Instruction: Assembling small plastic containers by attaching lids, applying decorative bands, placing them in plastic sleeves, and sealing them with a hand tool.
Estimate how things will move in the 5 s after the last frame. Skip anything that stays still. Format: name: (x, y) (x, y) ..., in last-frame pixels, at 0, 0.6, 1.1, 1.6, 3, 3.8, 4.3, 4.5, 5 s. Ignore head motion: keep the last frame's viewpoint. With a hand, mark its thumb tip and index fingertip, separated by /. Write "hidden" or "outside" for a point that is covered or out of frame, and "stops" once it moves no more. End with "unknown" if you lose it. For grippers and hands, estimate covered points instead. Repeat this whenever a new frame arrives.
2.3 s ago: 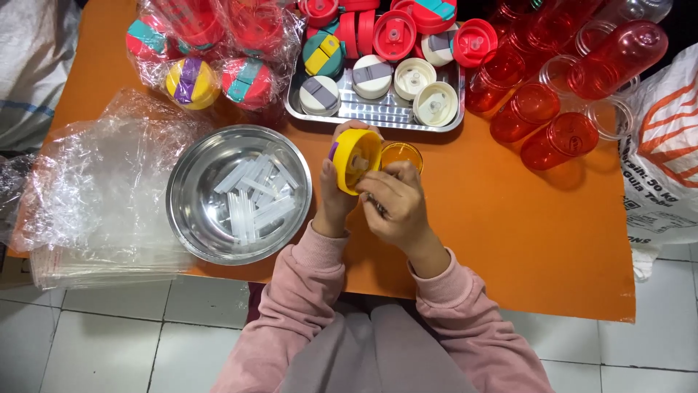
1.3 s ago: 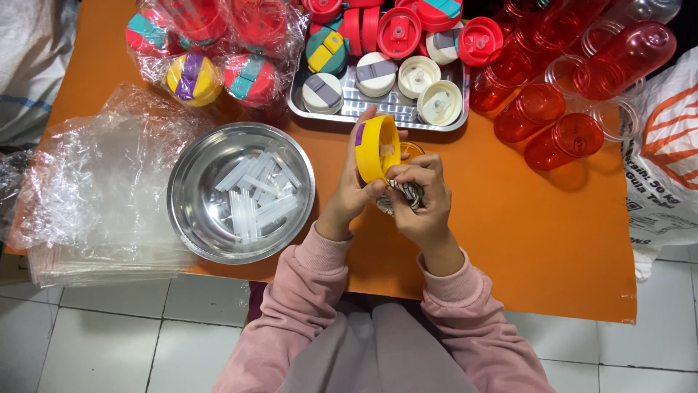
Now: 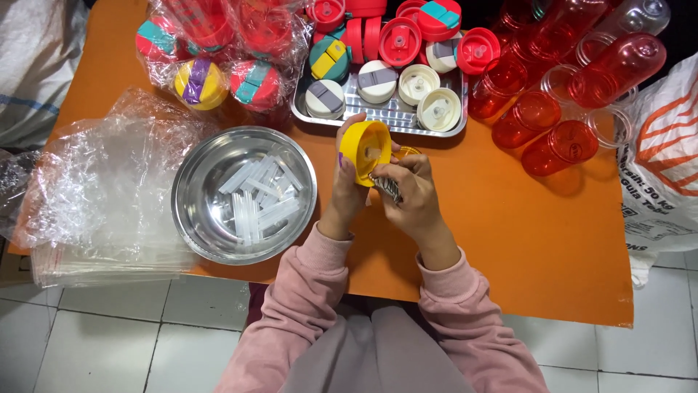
yellow lid with purple flap: (365, 153) (375, 151) (381, 150) (384, 150) (377, 156) (368, 157) (377, 165) (383, 170) (378, 162)
black and white striped cloth: (388, 187) (397, 188) (401, 191) (404, 190) (397, 196) (396, 191) (411, 168) (415, 174) (417, 181)
left hand: (340, 168)/(364, 119) (349, 161)/(369, 116) (371, 171)/(371, 116) (360, 160)/(374, 116) (350, 161)/(377, 121) (347, 162)/(371, 120) (360, 168)/(391, 133) (365, 166)/(397, 136) (345, 140)/(394, 137)
right hand: (375, 178)/(376, 173) (379, 181)/(386, 175) (380, 183)/(395, 183) (379, 181)/(393, 182) (376, 185)/(382, 189) (390, 181)/(378, 181) (408, 168)/(394, 159) (418, 164)/(406, 155) (411, 174)/(409, 171)

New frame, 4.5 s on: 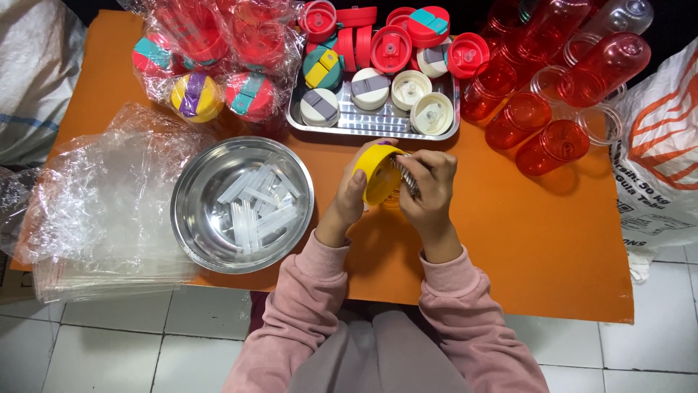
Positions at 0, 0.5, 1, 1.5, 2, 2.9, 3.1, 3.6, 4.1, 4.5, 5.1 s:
yellow lid with purple flap: (377, 174) (372, 166) (370, 163) (374, 164) (377, 173) (369, 169) (369, 171) (378, 175) (366, 165) (373, 168) (370, 157)
black and white striped cloth: (408, 177) (410, 183) (393, 185) (394, 183) (425, 176) (396, 195) (417, 182) (393, 179) (399, 186) (386, 193) (384, 192)
left hand: (359, 171)/(390, 140) (338, 146)/(386, 141) (335, 147)/(370, 160) (343, 144)/(380, 156) (347, 143)/(397, 169) (346, 143)/(383, 169) (345, 145)/(382, 172) (348, 150)/(385, 179) (334, 143)/(369, 155) (344, 143)/(388, 150) (338, 153)/(354, 126)
right hand: (411, 167)/(399, 158) (404, 176)/(401, 174) (392, 185)/(380, 176) (402, 178)/(380, 175) (417, 167)/(424, 163) (390, 184)/(381, 187) (407, 175)/(410, 172) (392, 173)/(384, 169) (392, 182)/(391, 182) (378, 183)/(378, 184) (374, 187)/(375, 183)

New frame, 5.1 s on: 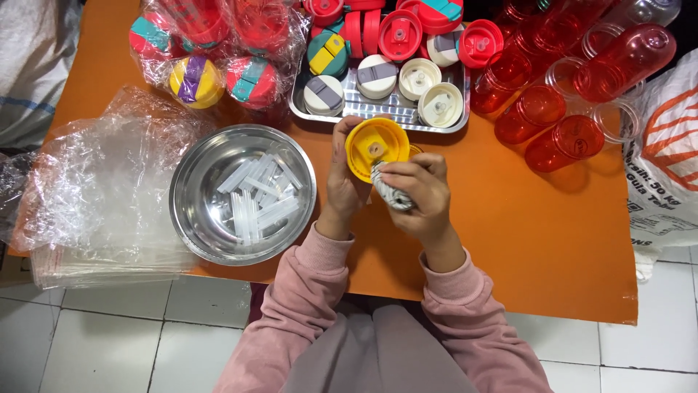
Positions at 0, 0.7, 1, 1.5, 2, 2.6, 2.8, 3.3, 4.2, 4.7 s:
yellow lid with purple flap: (376, 150) (367, 155) (366, 155) (367, 156) (358, 157) (359, 158) (358, 157) (356, 155) (337, 141) (335, 142)
black and white striped cloth: (390, 188) (380, 188) (381, 189) (375, 195) (374, 195) (367, 196) (366, 197) (380, 192) (445, 186) (457, 185)
translucent plastic straw: (367, 195) (367, 195) (367, 195) (367, 195) (367, 195) (367, 195) (367, 195) (367, 195) (367, 195) (359, 180)
left hand: (343, 146)/(360, 117) (336, 152)/(355, 118) (335, 151)/(351, 124) (337, 151)/(352, 127) (327, 158)/(343, 129) (324, 164)/(346, 133) (325, 163)/(343, 133) (320, 151)/(340, 126) (299, 132)/(323, 114) (297, 136)/(319, 117)
right hand: (381, 182)/(381, 178) (375, 186)/(372, 175) (369, 190)/(383, 180) (373, 195)/(364, 178) (382, 191)/(360, 180) (379, 194)/(359, 188) (383, 189)/(357, 186) (387, 184)/(373, 182) (443, 157)/(439, 164) (357, 219)/(358, 210)

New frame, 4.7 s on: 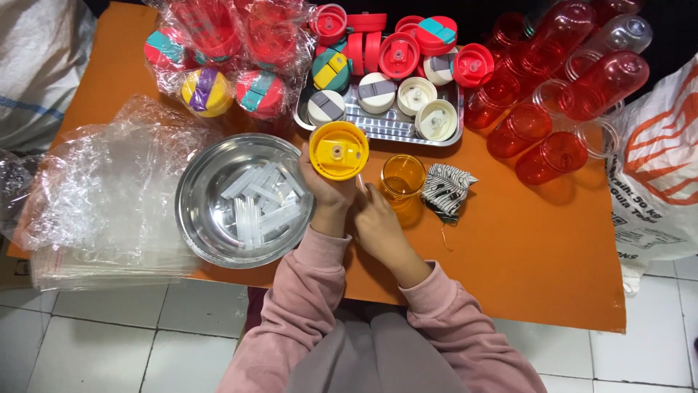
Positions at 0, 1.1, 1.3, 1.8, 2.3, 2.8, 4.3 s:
yellow lid with purple flap: (338, 151) (354, 158) (364, 163) stops
translucent plastic straw: (361, 186) (406, 178) (399, 172) stops
left hand: (303, 144)/(324, 127) (325, 156)/(339, 133) (340, 159)/(351, 134) (351, 163)/(359, 137) (355, 165)/(361, 139) stops
right hand: (357, 226)/(358, 217) (406, 180)/(404, 175) (404, 175)/(402, 170) (408, 175)/(407, 172) (403, 175)/(406, 172) (395, 173)/(397, 163) (411, 176)/(414, 171)

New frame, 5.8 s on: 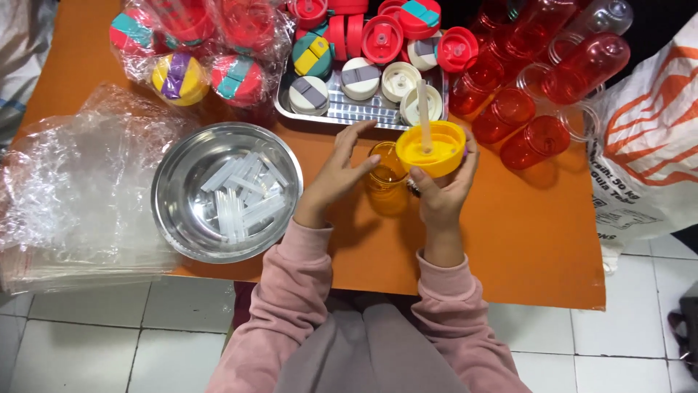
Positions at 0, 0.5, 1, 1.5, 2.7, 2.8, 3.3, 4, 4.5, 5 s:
yellow lid with purple flap: (431, 150) (457, 157) (391, 158) (387, 158) (387, 159) stops
translucent plastic straw: (424, 116) (416, 149) hidden hidden hidden hidden hidden hidden hidden hidden
left hand: (379, 160)/(375, 122) (394, 195)/(387, 138) (392, 191)/(386, 139) (392, 194)/(389, 142) (389, 191)/(389, 144) (391, 195)/(391, 144) stops
right hand: (409, 168)/(462, 131) (431, 183)/(477, 132) (383, 187)/(384, 133) (381, 188)/(373, 139) (375, 182)/(381, 147) (382, 184)/(382, 155) (389, 184)/(389, 167) (379, 185)/(388, 156) (385, 190)/(393, 132) (365, 187)/(395, 138)

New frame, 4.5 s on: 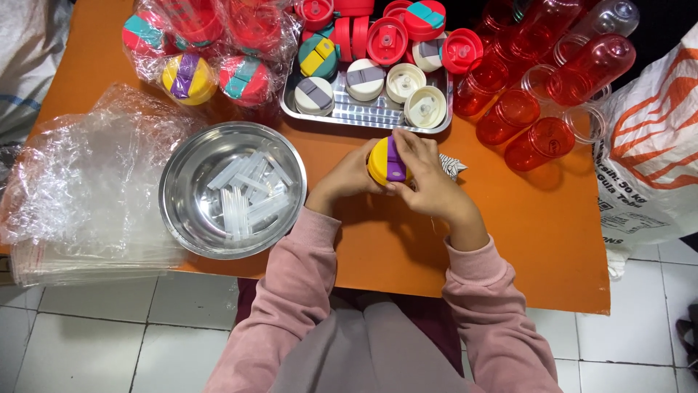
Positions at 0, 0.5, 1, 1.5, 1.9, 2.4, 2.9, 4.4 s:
amber transparent bottle: hidden hidden hidden hidden hidden hidden (382, 166) (383, 186)
left hand: (392, 198)/(394, 145) (389, 196)/(392, 148) (392, 199)/(396, 148) (388, 195)/(394, 148) (389, 197)/(394, 148) (393, 199)/(396, 147) (402, 190)/(397, 146) (395, 179)/(393, 131)
right hand: (386, 189)/(394, 132) (366, 185)/(397, 137) (386, 194)/(379, 153) (368, 179)/(390, 146) (372, 183)/(389, 148) (382, 187)/(382, 157) (397, 178)/(402, 140) (402, 167)/(394, 130)

